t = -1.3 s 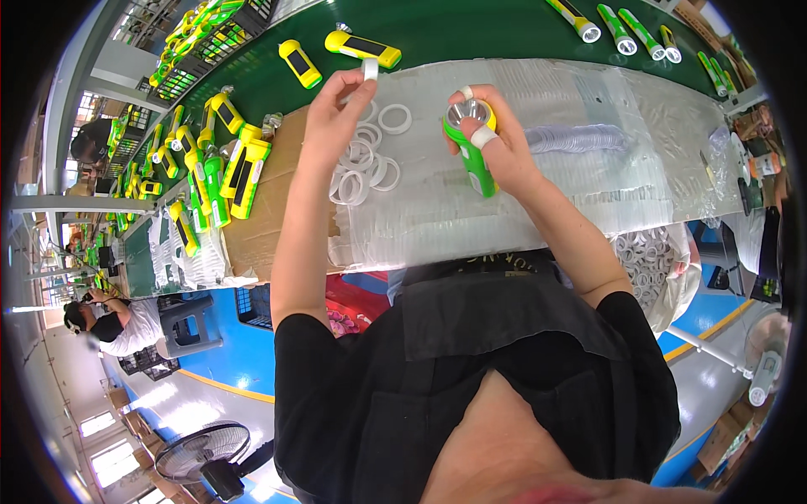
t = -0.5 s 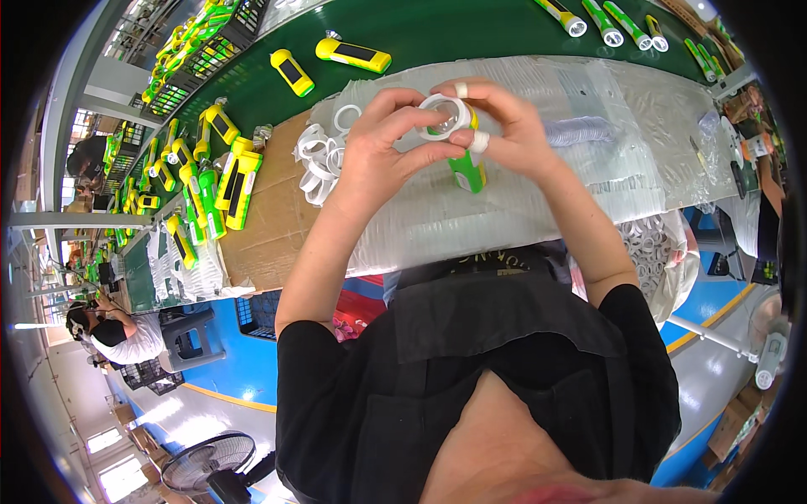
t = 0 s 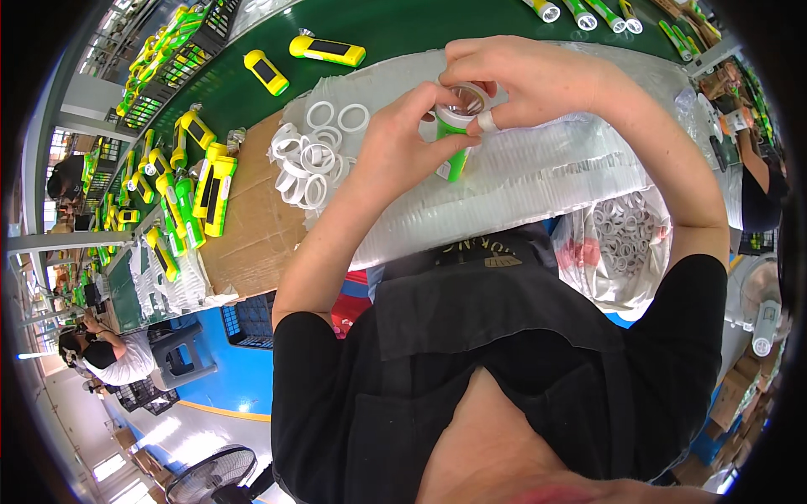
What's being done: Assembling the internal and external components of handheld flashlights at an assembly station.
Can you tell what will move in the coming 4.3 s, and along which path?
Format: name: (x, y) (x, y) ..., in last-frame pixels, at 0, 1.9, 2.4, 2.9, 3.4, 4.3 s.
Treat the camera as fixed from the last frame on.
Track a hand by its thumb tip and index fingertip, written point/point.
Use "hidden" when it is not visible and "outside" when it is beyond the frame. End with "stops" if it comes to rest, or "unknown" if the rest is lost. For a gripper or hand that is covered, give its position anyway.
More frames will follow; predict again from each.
yellow-green flashlight: (455, 141) (450, 148) (443, 139) (432, 131) (572, 20) (572, 20)
yellow-green flashlight: (328, 50) (328, 50) (328, 50) (328, 50) (354, 41) (479, 189)
white plastic ring: (462, 102) (458, 88) (442, 98) (412, 114) (579, 31) (579, 31)
left hand: (472, 138)/(458, 100) (475, 127)/(461, 91) (454, 125)/(434, 89) (457, 124)/(433, 69) (390, 35)/(370, 32) (447, 101)/(459, 97)
right hand: (483, 121)/(468, 93) (452, 115)/(476, 75) (445, 135)/(452, 82) (437, 180)/(416, 148) (529, 10)/outside (469, 175)/(442, 161)

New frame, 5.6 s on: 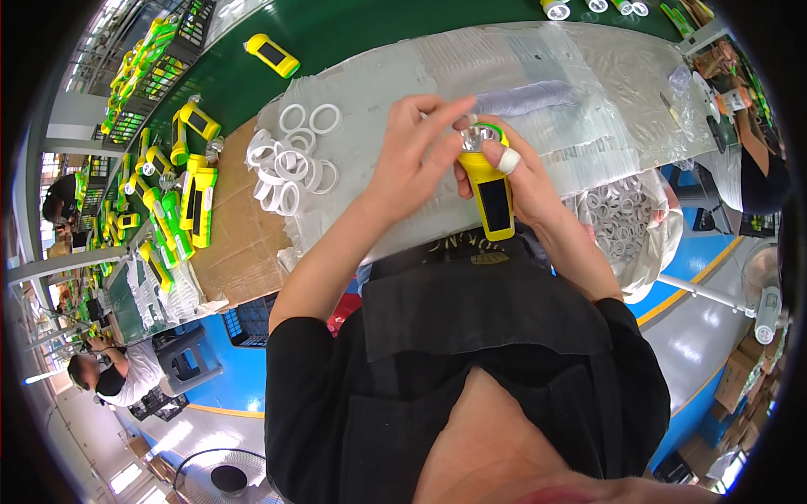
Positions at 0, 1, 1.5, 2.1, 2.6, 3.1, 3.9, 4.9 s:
yellow-green flashlight: (488, 184) (388, 123) (400, 129) (420, 130) (422, 128) (420, 132) (405, 78) outside
yellow-green flashlight: (272, 55) (272, 55) (272, 55) (272, 55) (272, 55) (272, 55) (272, 55) (451, 111)
white plastic ring: (325, 118) (327, 104) (372, 84) (431, 87) (428, 67) (434, 74) (442, 44) outside
left hand: (453, 137)/(462, 100) (339, 118)/(330, 106) (390, 117)/(382, 90) (448, 119)/(427, 87) (446, 109)/(426, 79) (453, 110)/(432, 78) (432, 100)/(421, 73) (441, 142)/(451, 116)
right hand: (485, 133)/(459, 122) (379, 101)/(373, 77) (391, 96)/(378, 64) (463, 96)/(432, 73) (425, 86)/(441, 49) (430, 90)/(446, 58) (442, 34)/(432, 27) (447, 58)/(428, 78)

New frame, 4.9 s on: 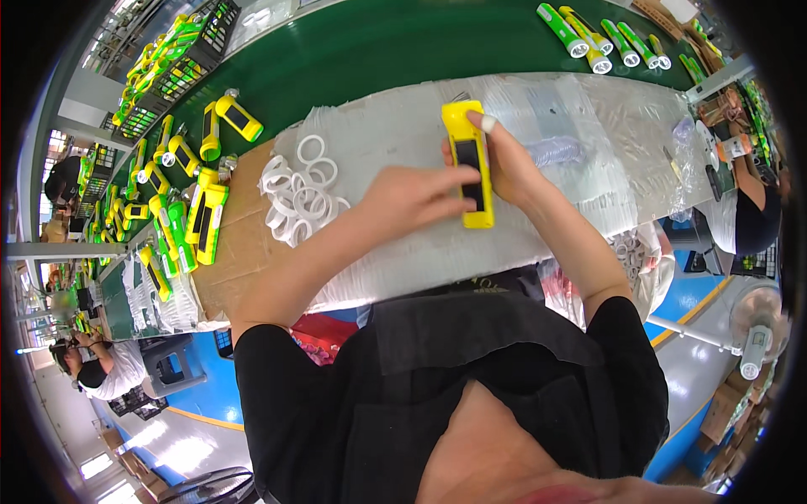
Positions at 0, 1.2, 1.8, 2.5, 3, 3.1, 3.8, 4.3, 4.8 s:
yellow-green flashlight: (469, 165) (533, 250) (464, 244) (396, 196) (411, 179) (411, 181) (427, 189) (434, 199) (439, 199)
white plastic ring: (310, 149) (310, 149) (310, 149) (310, 149) (331, 108) (362, 116) (402, 141) (428, 144) (448, 144)
left hand: (456, 195)/(469, 171) (484, 174)/(476, 137) (440, 208)/(459, 170) (356, 146)/(352, 113) (341, 128)/(334, 115) (366, 125)/(363, 111) (406, 160)/(402, 137) (435, 180)/(430, 142) (462, 175)/(445, 136)
right hand: (470, 112)/(448, 127) (537, 189)/(514, 170) (448, 203)/(433, 183) (400, 159)/(388, 138) (400, 152)/(394, 126) (397, 157)/(392, 128) (405, 155)/(399, 119) (447, 154)/(434, 107) (466, 164)/(441, 131)

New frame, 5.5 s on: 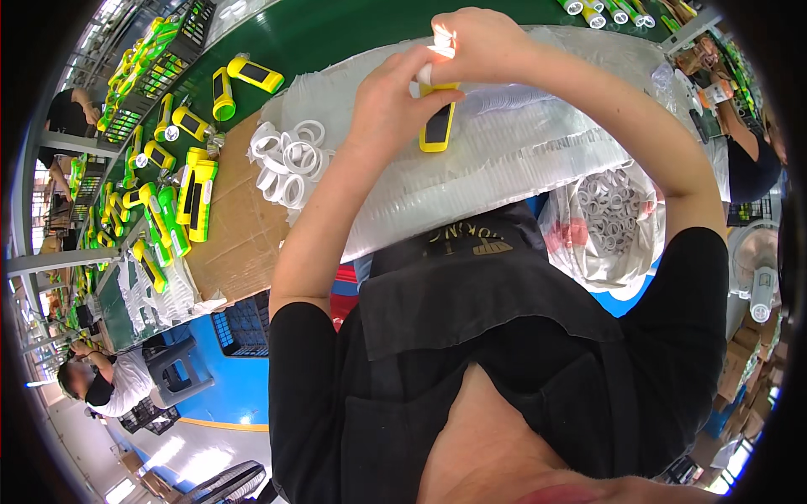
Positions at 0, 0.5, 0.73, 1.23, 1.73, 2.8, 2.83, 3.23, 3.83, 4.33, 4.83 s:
yellow-green flashlight: (438, 108) (436, 104) (429, 99) (443, 116) (447, 106) outside outside outside stops
yellow-green flashlight: (255, 73) (255, 73) (255, 73) (255, 73) (255, 73) (266, 60) (268, 60) (378, 24) (449, 176) (492, 163) (518, 157)
white plastic ring: (438, 60) (437, 55) (426, 58) (410, 45) (422, 48) outside outside (556, 1) stops
left hand: (457, 93)/(439, 61) (452, 92)/(436, 58) (448, 94)/(428, 59) (418, 62)/(427, 52) (409, 53)/(422, 46) (313, 57)/(296, 55) (309, 58)/(295, 57) (405, 69)/(400, 49) (401, 78)/(434, 83) (460, 102)/(457, 77) (470, 112)/(465, 78)
right hand: (438, 72)/(456, 46) (428, 71)/(446, 45) (433, 89)/(440, 40) (438, 187)/(422, 170) (434, 102)/(418, 114) outside outside (442, 30)/(444, 41) (431, 149)/(404, 152) (490, 115)/(470, 103) (511, 114)/(488, 108)

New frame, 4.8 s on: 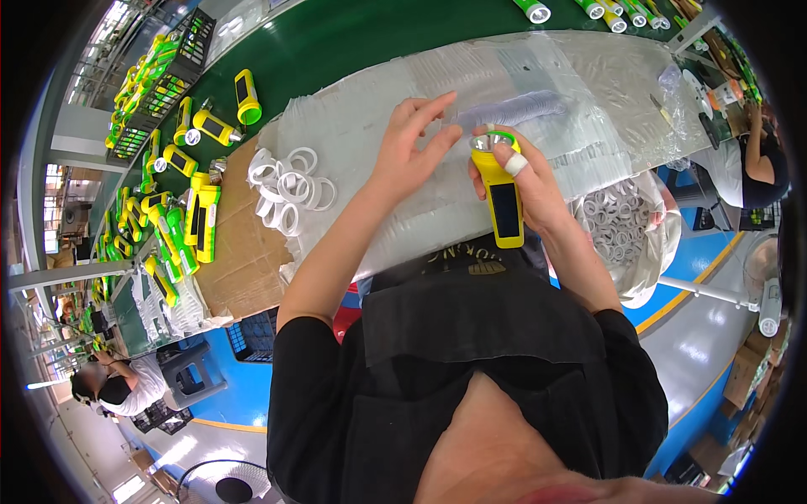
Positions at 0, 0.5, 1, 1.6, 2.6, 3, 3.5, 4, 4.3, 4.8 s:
yellow-green flashlight: (501, 190) (407, 204) (385, 142) (392, 147) (409, 142) (423, 157) (422, 145) (402, 146) (392, 146) (392, 141)
white plastic ring: (301, 161) (301, 161) (308, 156) (359, 105) (420, 97) (425, 107) (435, 95) (395, 97) (376, 101) (378, 109)
left hand: (458, 135)/(453, 99) (391, 162)/(410, 135) (322, 166)/(305, 163) (375, 132)/(366, 110) (444, 123)/(423, 95) (446, 132)/(429, 104) (451, 120)/(439, 88) (424, 118)/(396, 89) (412, 125)/(378, 86) (414, 132)/(369, 67)
right hand: (498, 139)/(476, 132) (392, 163)/(380, 158) (379, 110)/(372, 92) (379, 117)/(366, 98) (433, 112)/(439, 74) (423, 119)/(454, 87) (435, 101)/(457, 73) (437, 89)/(432, 74) (421, 99)/(409, 93) (407, 172)/(404, 125)

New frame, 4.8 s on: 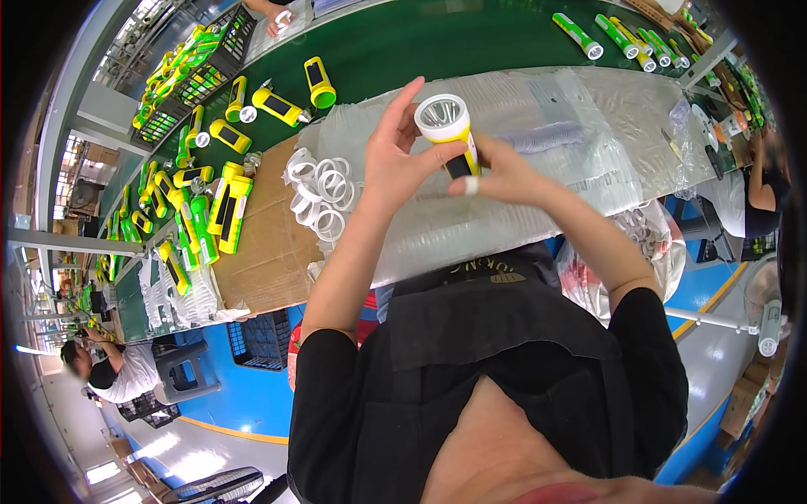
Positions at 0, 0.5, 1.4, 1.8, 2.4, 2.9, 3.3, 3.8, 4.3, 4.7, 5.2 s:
yellow-green flashlight: (454, 146) (465, 200) (592, 185) (562, 231) (503, 197) (425, 128) (500, 27) (532, 41) stops
yellow-green flashlight: (233, 215) (233, 215) (233, 215) (233, 215) (233, 215) (233, 215) (232, 212) (317, 116) (486, 212) (507, 224) (567, 218)
white plastic ring: (443, 117) (450, 165) (608, 141) (561, 206) (494, 164) (446, 111) (520, 35) (537, 47) stops
left hand: (462, 146)/(427, 82) (483, 176)/(476, 149) (434, 155)/(440, 140) (491, 196)/(493, 159) (518, 195)/(503, 140) (456, 146)/(440, 82) (255, 195)/(231, 177) (332, 142)/(305, 111) (460, 124)/(479, 114) (493, 179)/(512, 175) (537, 164)/(541, 131)
right hand: (449, 182)/(446, 141) (449, 229)/(446, 208) (560, 220)/(561, 203) (529, 256)/(546, 233) (496, 232)/(496, 181) (451, 131)/(448, 79) (510, 44)/(525, 26) (433, 124)/(421, 103) (470, 205)/(454, 183) (477, 195)/(461, 178) (581, 179)/(556, 165)

